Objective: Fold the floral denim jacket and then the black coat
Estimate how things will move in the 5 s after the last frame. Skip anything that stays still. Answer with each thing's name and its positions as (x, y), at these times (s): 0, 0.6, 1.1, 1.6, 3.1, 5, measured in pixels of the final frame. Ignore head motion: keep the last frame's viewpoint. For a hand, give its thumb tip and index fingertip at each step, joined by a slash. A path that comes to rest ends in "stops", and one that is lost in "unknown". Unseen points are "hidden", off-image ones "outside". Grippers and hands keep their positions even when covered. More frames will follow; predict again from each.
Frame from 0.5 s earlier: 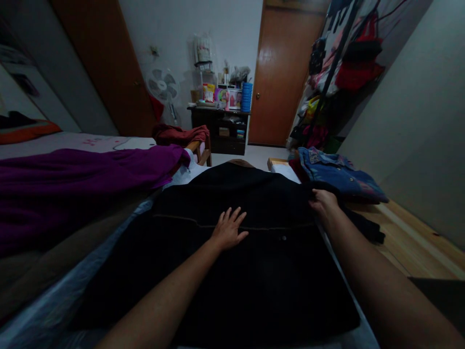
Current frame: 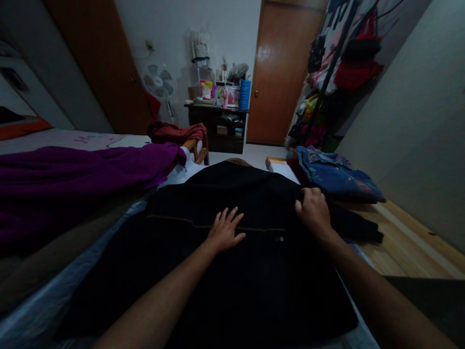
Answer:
black coat with brown collar: (232, 238) (232, 236) (233, 236) (233, 234) (235, 223) (234, 222)
left hand: (244, 235)/(243, 214) (243, 235)/(243, 215) (242, 235)/(243, 215) (243, 235)/(244, 215) (216, 174)/(208, 165) (200, 163)/(201, 158)
right hand: (297, 199)/(299, 190) (292, 191)/(291, 193) (286, 191)/(291, 184) (291, 176)/(290, 174) (237, 191)/(244, 186) (233, 193)/(240, 185)

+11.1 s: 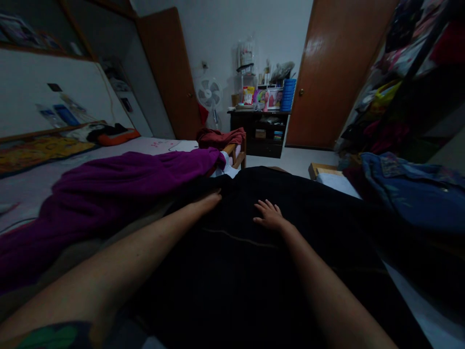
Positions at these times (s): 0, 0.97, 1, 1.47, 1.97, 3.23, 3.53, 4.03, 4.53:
black coat with brown collar: hidden (257, 248) (256, 248) (255, 247) (256, 248) (272, 257) (273, 256) (272, 254) (266, 258)
right hand: (255, 220)/(255, 206) (226, 233)/(230, 217) (226, 234)/(230, 217) (233, 236)/(238, 220) (234, 238)/(238, 223) (352, 216)/(349, 223) (360, 220)/(361, 222) (367, 236)/(370, 236) (379, 279)/(375, 272)

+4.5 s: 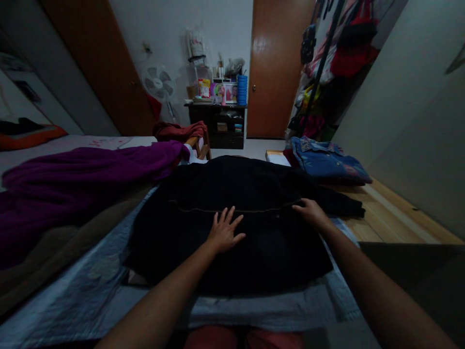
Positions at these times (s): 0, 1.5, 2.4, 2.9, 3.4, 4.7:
right hand: (293, 207)/(292, 205) (253, 219)/(252, 208) (250, 180)/(250, 179) (265, 158)/(266, 160) (259, 161)/(262, 158) (273, 163)/(278, 162)

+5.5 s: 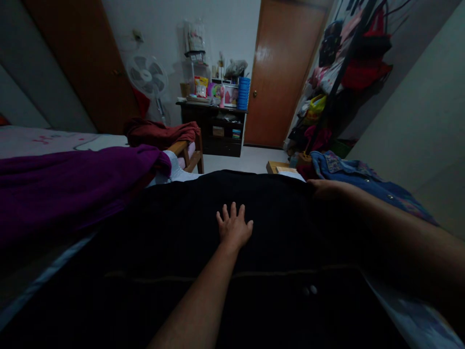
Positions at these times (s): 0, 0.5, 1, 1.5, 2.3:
left hand: (251, 222)/(243, 206) (251, 222)/(243, 206) (261, 228)/(243, 206) unknown

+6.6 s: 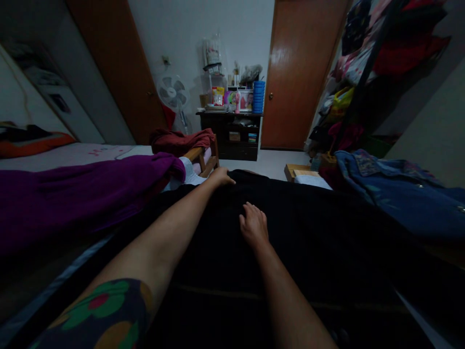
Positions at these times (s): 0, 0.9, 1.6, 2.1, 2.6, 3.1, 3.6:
left hand: (234, 184)/(230, 175) (243, 203)/(238, 194) (240, 195)/(241, 189) (241, 197)/(252, 185) (243, 199)/(247, 182) (246, 213)/(244, 186) (233, 180)/(237, 177)
right hand: (243, 214)/(243, 204) (269, 209)/(270, 207) (271, 210)/(272, 208) (272, 208)/(273, 207) (282, 201)/(272, 200) (280, 199)/(266, 194) (268, 200)/(265, 195)

